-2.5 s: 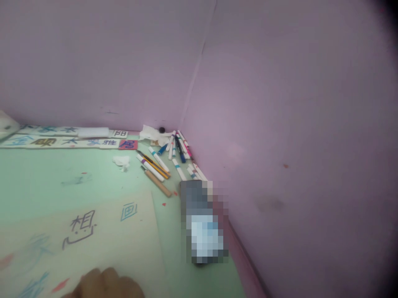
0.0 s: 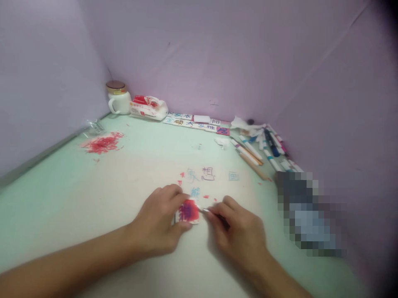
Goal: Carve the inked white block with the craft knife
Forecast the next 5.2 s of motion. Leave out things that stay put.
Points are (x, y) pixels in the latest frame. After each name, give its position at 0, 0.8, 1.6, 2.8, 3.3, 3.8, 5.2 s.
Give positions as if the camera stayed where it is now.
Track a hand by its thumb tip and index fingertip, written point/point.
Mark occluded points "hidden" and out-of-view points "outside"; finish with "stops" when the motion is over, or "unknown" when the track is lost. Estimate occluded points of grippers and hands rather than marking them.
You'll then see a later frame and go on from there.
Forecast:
left hand: (187, 220)/(190, 206) (187, 218)/(192, 202) (184, 216)/(187, 197) (190, 220)/(194, 205) (190, 220)/(194, 204) (189, 220)/(193, 206) (189, 219)/(191, 212)
right hand: (211, 211)/(210, 216) (212, 219)/(210, 223) (213, 215)/(212, 214) (210, 211)/(213, 219) (211, 213)/(216, 222) stops

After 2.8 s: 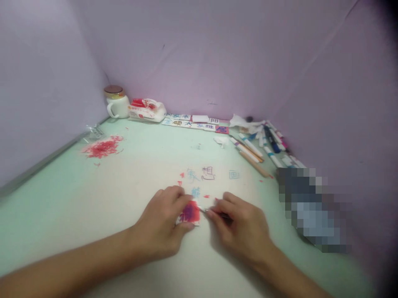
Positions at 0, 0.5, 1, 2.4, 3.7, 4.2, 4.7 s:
left hand: (191, 221)/(194, 205) (191, 221)/(194, 205) (190, 220)/(194, 206) (190, 220)/(192, 212) (189, 225)/(191, 208) (190, 224)/(188, 211) (193, 226)/(186, 211)
right hand: (211, 210)/(214, 219) (212, 213)/(217, 222) (212, 216)/(218, 225) (214, 217)/(217, 223) (221, 220)/(210, 213) (213, 212)/(205, 206) (212, 212)/(211, 208)

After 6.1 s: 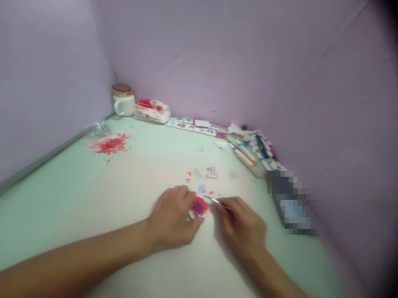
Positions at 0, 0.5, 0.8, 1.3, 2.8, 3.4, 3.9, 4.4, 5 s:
white block with red and purple ink: (198, 207) (198, 207) (198, 206) (198, 208) (198, 208) (191, 220) (190, 220) (191, 220) (190, 216)
metal craft knife: (221, 204) (221, 206) (221, 210) (219, 209) (220, 207) (216, 213) (212, 214) (215, 209) (216, 212)
left hand: (199, 215)/(196, 203) (199, 215)/(196, 204) (198, 215)/(195, 203) (200, 215)/(196, 203) (201, 217)/(197, 202) (187, 230)/(191, 219) (190, 231)/(191, 216) (189, 229)/(190, 213) (189, 225)/(190, 211)
right hand: (222, 204)/(218, 202) (221, 206)/(217, 206) (221, 208)/(217, 208) (219, 207)/(216, 207) (221, 207)/(215, 208) (220, 216)/(214, 212) (216, 215)/(212, 217) (211, 209)/(207, 208) (213, 209)/(210, 210)

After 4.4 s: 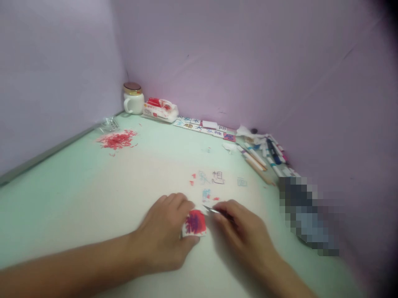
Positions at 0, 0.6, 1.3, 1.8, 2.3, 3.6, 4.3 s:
metal craft knife: (222, 214) (222, 218) (223, 222) (224, 225) (223, 224) (229, 234) (226, 221)
right hand: (218, 214)/(213, 212) (220, 214)/(216, 214) (215, 214)/(216, 220) (215, 218)/(217, 225) (216, 220)/(219, 228) (218, 230)/(225, 239) (222, 218)/(222, 222)

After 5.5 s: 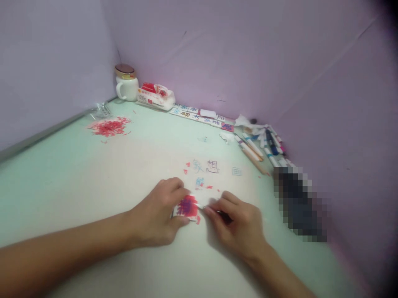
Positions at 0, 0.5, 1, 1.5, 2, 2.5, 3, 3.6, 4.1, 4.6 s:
white block with red and purple ink: (186, 206) (186, 207) (186, 206) (186, 208) (187, 208) (186, 208) (186, 207) (185, 211) (186, 213) (185, 215)
metal craft knife: (216, 213) (214, 216) (217, 219) (218, 211) (217, 215) (215, 219) (215, 219) (216, 218) (215, 219) (213, 221)
left hand: (187, 216)/(189, 206) (186, 216)/(191, 204) (187, 216)/(192, 203) (187, 216)/(192, 203) (186, 217)/(191, 204) (184, 216)/(190, 205) (189, 217)/(186, 205) (185, 225)/(187, 205) (187, 225)/(186, 206) (190, 226)/(182, 210)
right hand: (210, 208)/(213, 215) (209, 213)/(212, 220) (209, 217)/(214, 224) (214, 207)/(214, 211) (210, 210)/(211, 214) (210, 216)/(212, 224) (209, 215)/(211, 223) (210, 211)/(212, 219) (209, 213)/(211, 221) (208, 216)/(211, 225)

